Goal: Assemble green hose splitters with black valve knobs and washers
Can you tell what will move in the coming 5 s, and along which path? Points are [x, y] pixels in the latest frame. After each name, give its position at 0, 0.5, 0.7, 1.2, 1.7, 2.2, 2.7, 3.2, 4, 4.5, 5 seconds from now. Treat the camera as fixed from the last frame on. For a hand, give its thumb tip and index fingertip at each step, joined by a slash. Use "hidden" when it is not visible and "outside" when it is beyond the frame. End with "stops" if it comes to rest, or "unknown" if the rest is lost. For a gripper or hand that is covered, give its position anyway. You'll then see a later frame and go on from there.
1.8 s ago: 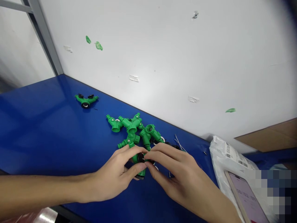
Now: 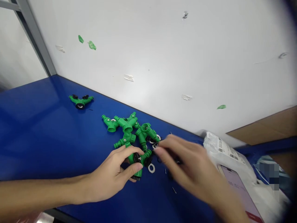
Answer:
green and black screwdriver: [180, 150] [180, 150] [184, 151] [217, 169] [183, 150] stops
red clear-handled screwdriver: [186, 152] [186, 152] [186, 152] [186, 152] [186, 152] [207, 149] [203, 177] [196, 177] [195, 184] [195, 189] [192, 183]
small silver screw: [140, 159] [138, 159] [139, 157] [140, 154] [140, 158] [140, 158] [142, 161] [142, 162] [142, 164] hidden hidden
left hand: [143, 163]/[147, 154] [142, 165]/[143, 155] [143, 163]/[144, 154] [142, 159]/[144, 151] [141, 162]/[144, 154] [141, 162]/[144, 155] [141, 164]/[145, 157] [142, 164]/[147, 155] [141, 168]/[147, 158] [143, 172]/[150, 165] [144, 173]/[149, 163]
right hand: [157, 149]/[159, 158] [183, 158]/[192, 169] [187, 156]/[190, 162] [224, 172]/[224, 160] [189, 155]/[189, 153] [206, 152]/[204, 149] [200, 182]/[200, 176] [199, 184]/[195, 175] unknown

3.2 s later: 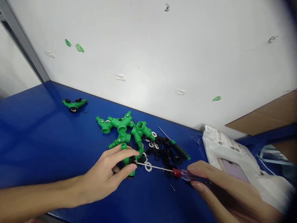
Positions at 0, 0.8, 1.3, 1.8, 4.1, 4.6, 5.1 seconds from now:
green Y hose splitter with black knobs: [130, 162] [130, 163] [132, 167] [132, 167] [133, 171] stops
red clear-handled screwdriver: [177, 173] [179, 181] [179, 186] [177, 179] hidden [178, 182] [178, 184]
left hand: [134, 164]/[141, 154] [134, 167]/[141, 157] [136, 172]/[145, 163] [138, 172]/[143, 162] [139, 175]/[146, 164] [140, 176]/[148, 164] [138, 176]/[148, 164]

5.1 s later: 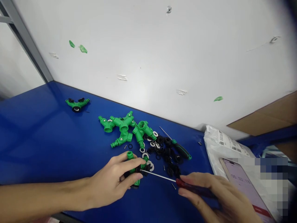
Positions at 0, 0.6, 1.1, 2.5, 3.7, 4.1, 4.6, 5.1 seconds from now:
green Y hose splitter with black knobs: [135, 170] [136, 172] [137, 173] [131, 165] [131, 174] stops
red clear-handled screwdriver: [180, 182] [187, 174] [192, 148] [189, 151] stops
small silver screw: hidden hidden hidden [149, 164] [145, 169] [147, 170] [149, 171] [151, 172]
left hand: [141, 175]/[150, 163] [142, 176]/[147, 167] [139, 171]/[141, 155] [143, 175]/[145, 151] [141, 182]/[142, 155] stops
right hand: [180, 190]/[182, 182] [188, 167]/[187, 171] [192, 147]/[193, 148] [151, 165]/[145, 168] [147, 166]/[148, 172] [147, 169]/[151, 177] [144, 172]/[150, 179] [155, 175]/[152, 174]

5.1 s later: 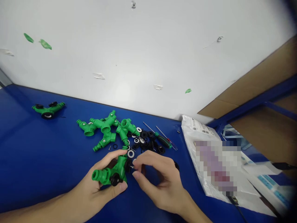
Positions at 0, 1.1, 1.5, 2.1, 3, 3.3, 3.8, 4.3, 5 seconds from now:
green Y hose splitter with black knobs: [114, 173] [116, 172] [116, 174] [116, 174] [110, 161] [107, 157] [107, 157] [108, 158] [111, 160]
red clear-handled screwdriver: [168, 140] [168, 140] [168, 140] [168, 140] [170, 137] [158, 151] [157, 149] [157, 153] [157, 154]
small silver screw: [132, 167] [132, 165] hidden hidden [125, 154] [122, 148] [122, 147] [123, 149] hidden
left hand: [125, 181]/[126, 152] [126, 183]/[129, 154] [126, 185]/[130, 154] [127, 184]/[130, 155] [121, 166]/[124, 148] [119, 159]/[121, 142] [119, 159]/[121, 142] [119, 159]/[122, 145] [119, 165]/[124, 148]
right hand: [136, 169]/[133, 168] [135, 165]/[134, 174] [134, 168]/[135, 177] [137, 164]/[141, 179] [179, 138]/[176, 135] [169, 152]/[164, 147] [167, 151]/[163, 146] [168, 149]/[164, 153] [157, 153]/[158, 152]

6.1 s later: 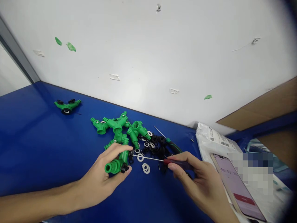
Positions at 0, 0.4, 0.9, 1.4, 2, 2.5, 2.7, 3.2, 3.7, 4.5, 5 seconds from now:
green Y hose splitter with black knobs: [121, 162] [121, 162] [119, 160] [117, 160] [118, 159] [127, 166] [126, 165] [128, 167] [127, 170] [128, 171] [132, 203]
red clear-handled screwdriver: [167, 161] [168, 164] [172, 162] [188, 166] [203, 160] [187, 144] [185, 144] stops
left hand: [130, 165]/[135, 151] [130, 164]/[135, 150] [130, 163]/[132, 146] [131, 164]/[128, 145] [135, 164]/[129, 144] [135, 175]/[131, 152] [135, 171]/[129, 151] [134, 170]/[127, 157] [132, 162]/[127, 156] [135, 162]/[130, 161] [141, 193]/[142, 187]
right hand: [169, 161]/[168, 164] [170, 160]/[168, 165] [167, 162]/[166, 160] [164, 167]/[164, 162] [181, 153]/[177, 157] [182, 140]/[180, 142] [170, 145]/[165, 141] [156, 138]/[155, 137] [160, 137]/[156, 135] [156, 156]/[154, 160] [146, 166]/[147, 171]

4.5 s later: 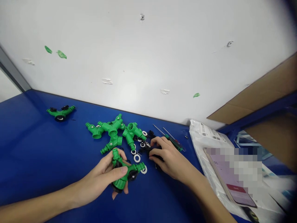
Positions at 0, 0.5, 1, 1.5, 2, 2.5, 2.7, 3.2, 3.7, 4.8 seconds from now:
green Y hose splitter with black knobs: [123, 173] [129, 203] [124, 200] [125, 204] [129, 201] [130, 200] [130, 200] [130, 197] [122, 166] [120, 172]
black rubber O-ring: hidden [136, 166] [134, 175] [136, 183] [130, 169] [130, 167] [130, 167] [129, 166] [114, 145] [119, 140]
black rubber O-ring: hidden hidden hidden hidden hidden hidden hidden hidden [142, 162] [147, 173]
left hand: [129, 163]/[126, 162] [136, 192]/[138, 187] [136, 202]/[143, 197] [133, 217]/[145, 207] [134, 200]/[138, 181] [134, 191]/[136, 169] [134, 190]/[134, 164] [133, 188]/[134, 165] [123, 158]/[121, 148] [121, 153]/[127, 152]
right hand: [151, 156]/[150, 159] [140, 166]/[141, 171] [135, 179]/[133, 180] [137, 197]/[132, 179] [150, 146]/[148, 149] [156, 148]/[152, 147] [155, 146]/[153, 147] [154, 143]/[154, 148] [141, 163]/[143, 169] [146, 172]/[145, 170]

